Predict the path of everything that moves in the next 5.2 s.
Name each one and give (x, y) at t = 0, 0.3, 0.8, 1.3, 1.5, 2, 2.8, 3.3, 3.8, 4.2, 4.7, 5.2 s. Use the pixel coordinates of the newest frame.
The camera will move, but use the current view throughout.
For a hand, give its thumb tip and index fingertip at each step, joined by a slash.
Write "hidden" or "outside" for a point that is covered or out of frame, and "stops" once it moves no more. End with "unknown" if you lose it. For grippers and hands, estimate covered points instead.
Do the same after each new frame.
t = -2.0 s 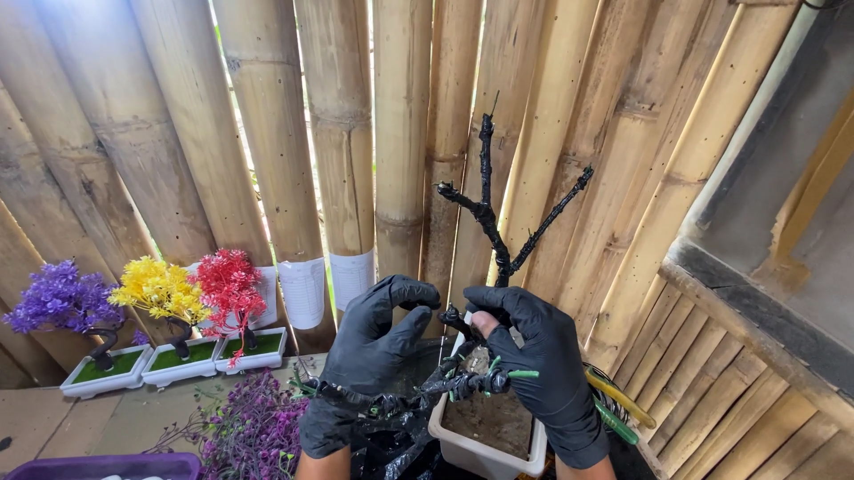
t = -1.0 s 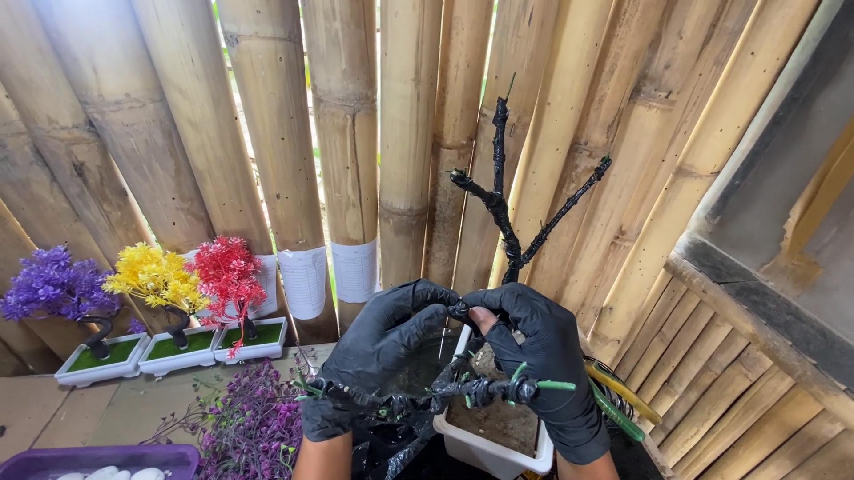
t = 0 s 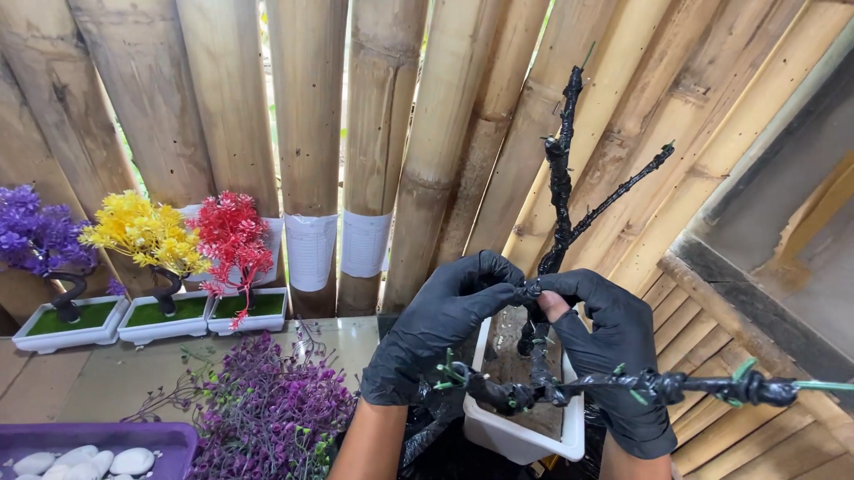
left hand: (519, 286)/(522, 285) (502, 294)/(511, 285) (500, 288)/(510, 273) (496, 287)/(505, 284) (500, 290)/(505, 286) (507, 295)/(510, 286) (509, 297)/(512, 284) (515, 295)/(517, 286) (505, 293)/(511, 284) (502, 292)/(513, 285) (515, 302)/(521, 285) (529, 310)/(528, 290)

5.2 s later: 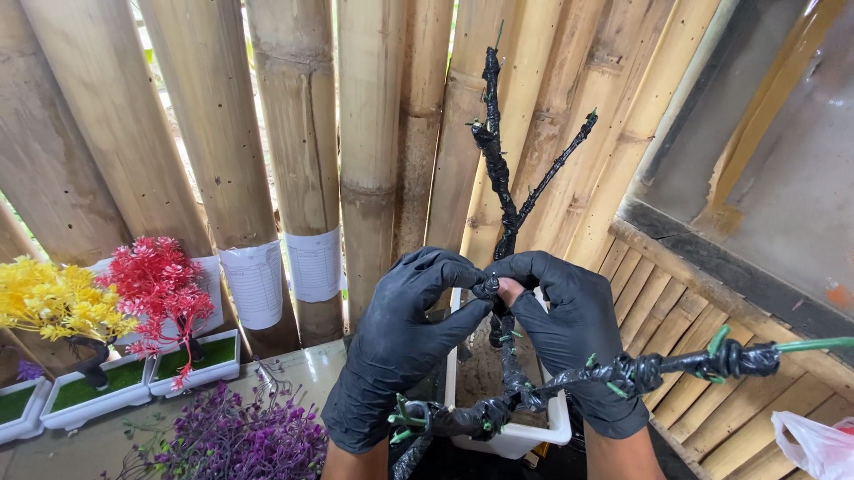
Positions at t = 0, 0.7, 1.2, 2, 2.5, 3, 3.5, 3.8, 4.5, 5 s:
pliers with green and yellow handles: hidden (595, 389) (602, 361) (600, 326) (628, 311) (578, 276) (564, 265) (559, 267) (574, 254) (572, 255)
left hand: (492, 301)/(486, 280) (496, 296)/(492, 286) (497, 303)/(493, 276) (503, 299)/(499, 290) (508, 297)/(504, 284) (509, 292)/(502, 277) (508, 293)/(496, 279) (504, 295)/(494, 280) (502, 291)/(494, 286) (496, 293)/(493, 288)
right hand: (502, 269)/(497, 271) (545, 261)/(537, 235) (633, 404)/(635, 389) (614, 349)/(611, 338) (617, 341)/(614, 333) (584, 306)/(575, 286) (584, 299)/(572, 265) (586, 302)/(572, 273) (603, 277)/(604, 269) (601, 287)/(584, 263)

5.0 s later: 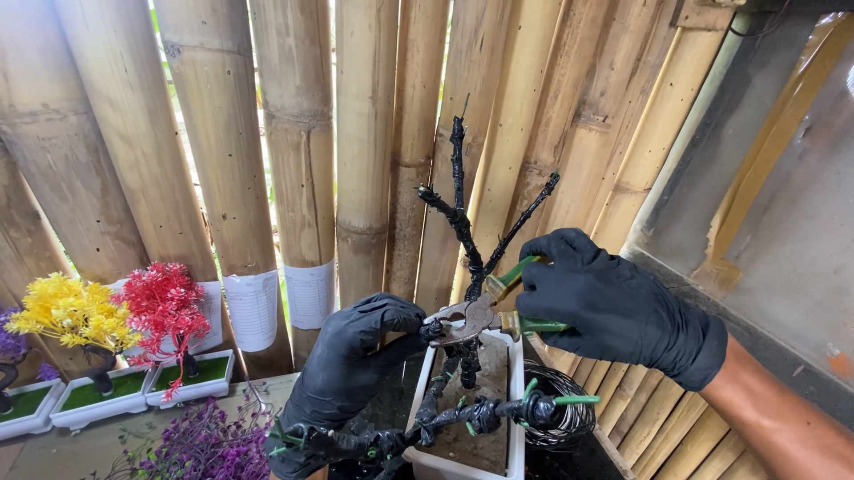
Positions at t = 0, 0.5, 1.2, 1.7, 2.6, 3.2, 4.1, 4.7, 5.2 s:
pliers with green and yellow handles: (503, 307) (520, 322) (525, 362) (525, 364) (522, 368) outside (463, 442) (540, 417) (538, 381)
left hand: (426, 337)/(421, 332) (421, 337)/(426, 319) (426, 338)/(431, 324) (425, 340)/(429, 327) (421, 343)/(420, 329) (387, 343)/(404, 326) (375, 341)/(400, 335) (397, 341)/(408, 327) (396, 348)/(407, 334)
right hand: (530, 339)/(519, 314) (545, 356)/(546, 343) (550, 393)/(571, 362) (543, 387)/(582, 372) (559, 397)/(599, 349) outside (496, 473)/outside (542, 460)/(543, 436) (554, 448)/(551, 426)

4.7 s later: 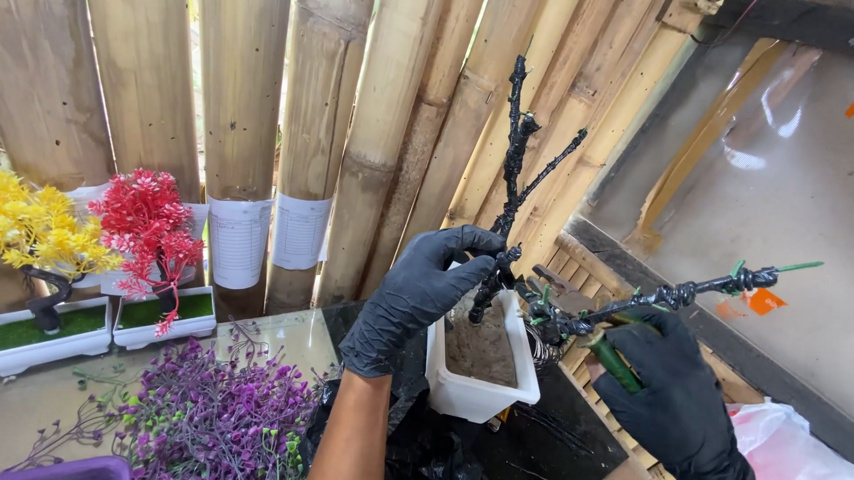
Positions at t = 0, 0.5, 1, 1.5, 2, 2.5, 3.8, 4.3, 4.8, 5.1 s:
pliers with green and yellow handles: (595, 328) (599, 298) (597, 291) (590, 289) (589, 291) (590, 282) (580, 234) stops
right hand: (597, 361)/(598, 343) (615, 349)/(612, 332) (620, 342)/(615, 320) (605, 345)/(604, 318) (603, 347)/(603, 316) (613, 337)/(604, 309) (611, 275)/(600, 252) (618, 269)/(594, 249) (614, 270)/(568, 236) (611, 270)/(577, 240)

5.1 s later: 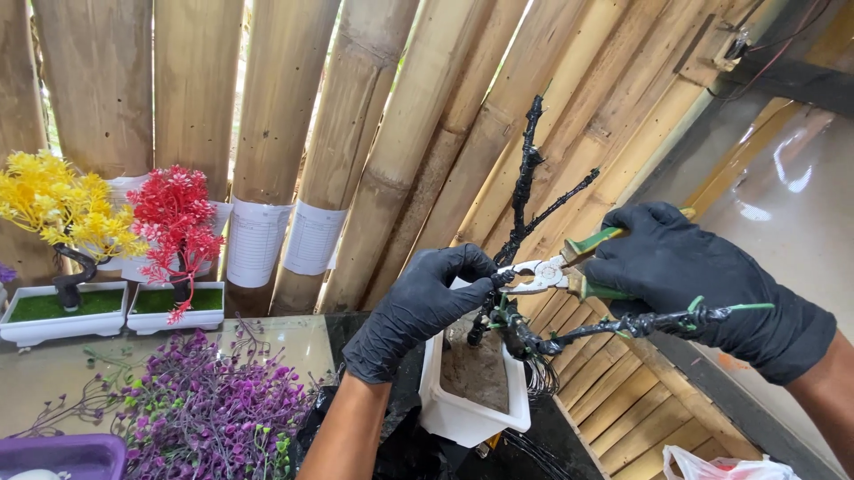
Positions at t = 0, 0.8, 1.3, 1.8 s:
pliers with green and yellow handles: (576, 269) (646, 323) (600, 461) (567, 475)
left hand: (499, 279)/(497, 285) (515, 279)/(514, 275) (524, 275)/(529, 267) (518, 275)/(525, 270)
right hand: (609, 308)/(576, 275) (669, 371)/(664, 356) (623, 463)/(614, 454) (588, 478)/(582, 468)

